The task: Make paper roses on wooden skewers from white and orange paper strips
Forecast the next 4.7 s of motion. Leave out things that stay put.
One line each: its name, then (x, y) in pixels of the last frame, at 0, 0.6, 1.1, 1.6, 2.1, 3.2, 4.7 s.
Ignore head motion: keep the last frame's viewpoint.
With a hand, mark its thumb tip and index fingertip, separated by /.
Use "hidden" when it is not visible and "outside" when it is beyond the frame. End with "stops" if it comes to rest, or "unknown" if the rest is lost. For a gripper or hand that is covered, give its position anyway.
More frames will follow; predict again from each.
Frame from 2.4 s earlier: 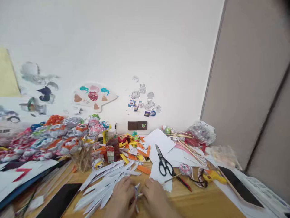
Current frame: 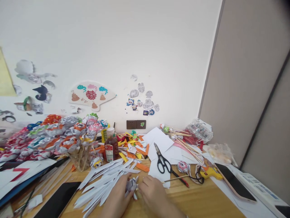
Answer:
white paper rose: (131, 186) (134, 190) (135, 192) (136, 189) (136, 188) (135, 185) (134, 190)
left hand: (130, 190)/(133, 177) (128, 195)/(140, 185) (127, 195)/(136, 189) (132, 189)/(136, 194) (134, 190)/(136, 195) (133, 188)/(134, 194) (131, 192)/(133, 197)
right hand: (136, 187)/(141, 192) (138, 190)/(136, 189) (134, 192)/(138, 196) (134, 189)/(140, 196) (134, 189)/(139, 194) (131, 192)/(138, 193) (131, 195)/(139, 193)

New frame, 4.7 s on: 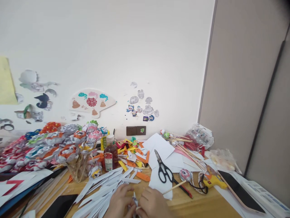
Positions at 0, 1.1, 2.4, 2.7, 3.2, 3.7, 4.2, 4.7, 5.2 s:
white paper rose: (135, 202) (136, 202) (135, 203) (136, 204) (137, 206) (136, 206) (136, 208) (136, 209) (134, 209)
wooden skewer: (162, 194) (162, 194) (161, 198) (163, 198) (166, 195) stops
left hand: (131, 204)/(134, 211) (132, 209)/(134, 212) (129, 213)/(134, 214) (129, 211)/(132, 216) (127, 207)/(133, 211) (128, 208)/(132, 214) (130, 211)/(133, 214) (130, 213)/(133, 217) outside/(136, 195)
right hand: (132, 209)/(140, 206) (133, 207)/(141, 206) (136, 215)/(139, 208) (140, 216)/(142, 211) (151, 204)/(151, 202) (151, 205)/(151, 203) (150, 204)/(151, 204) stops

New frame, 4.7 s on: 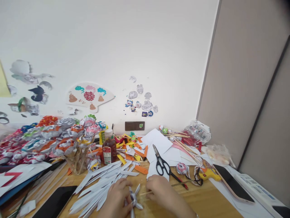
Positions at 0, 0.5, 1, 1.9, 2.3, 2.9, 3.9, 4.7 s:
white paper rose: (133, 199) (132, 200) (134, 201) (135, 195) (135, 195) (134, 192) (134, 193) (133, 195)
wooden skewer: (164, 188) (164, 186) (164, 182) (161, 188) (160, 188) (160, 185) (158, 183) (165, 177)
left hand: (128, 203)/(130, 207) (124, 209)/(134, 186) (132, 210)/(139, 196) (132, 199)/(136, 198) (134, 196)/(135, 200) (133, 197)/(134, 203) (132, 193)/(135, 197) (133, 195)/(130, 199)
right hand: (147, 195)/(148, 195) (147, 194)/(148, 193) (146, 183)/(144, 187) (142, 194)/(141, 196) (141, 193)/(141, 195) (138, 196)/(140, 197) (137, 194)/(141, 196) (145, 182)/(147, 186)

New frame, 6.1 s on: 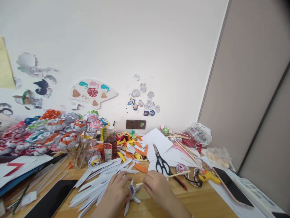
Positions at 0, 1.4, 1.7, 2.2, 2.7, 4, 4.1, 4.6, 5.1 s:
wooden skewer: (163, 178) (161, 183) (161, 183) (161, 183) (161, 184) (161, 184) (161, 184) (161, 183) (155, 185)
left hand: (130, 194)/(128, 199) (131, 196)/(131, 201) (132, 196)/(133, 200) (137, 191)/(131, 196) (137, 190)/(133, 194) (135, 196)/(132, 198) (135, 196)/(132, 197) (131, 189)/(130, 194) (124, 189)/(129, 195)
right hand: (143, 182)/(145, 186) (144, 185)/(143, 188) (144, 185)/(143, 188) (144, 186)/(142, 188) (144, 186)/(142, 189) (144, 188)/(142, 189) (144, 188)/(142, 189) (144, 187)/(142, 188) (137, 194)/(138, 197)

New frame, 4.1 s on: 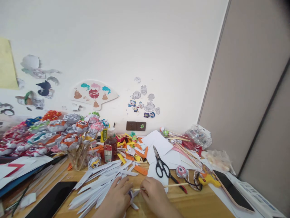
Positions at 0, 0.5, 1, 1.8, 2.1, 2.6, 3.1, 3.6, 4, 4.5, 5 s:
left hand: (135, 198)/(131, 200) (131, 192)/(130, 196) (124, 191)/(129, 198) (126, 196)/(130, 202) (125, 198)/(130, 203) stops
right hand: (143, 191)/(142, 191) (144, 189)/(142, 191) (137, 196)/(138, 200) (132, 198)/(136, 200) (131, 197)/(136, 199) (132, 195)/(136, 200) (133, 195)/(135, 201) (132, 194)/(136, 201) (133, 195)/(136, 200) (142, 185)/(142, 194) (143, 183)/(143, 191)

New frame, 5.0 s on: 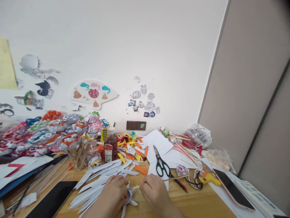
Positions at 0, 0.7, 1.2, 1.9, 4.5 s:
white paper rose: (129, 194) (129, 194) (129, 194) (128, 195) (130, 188)
right hand: (144, 182)/(143, 190) (143, 183)/(143, 191) (142, 183)/(143, 191) (142, 183)/(143, 191) (137, 189)/(140, 195)

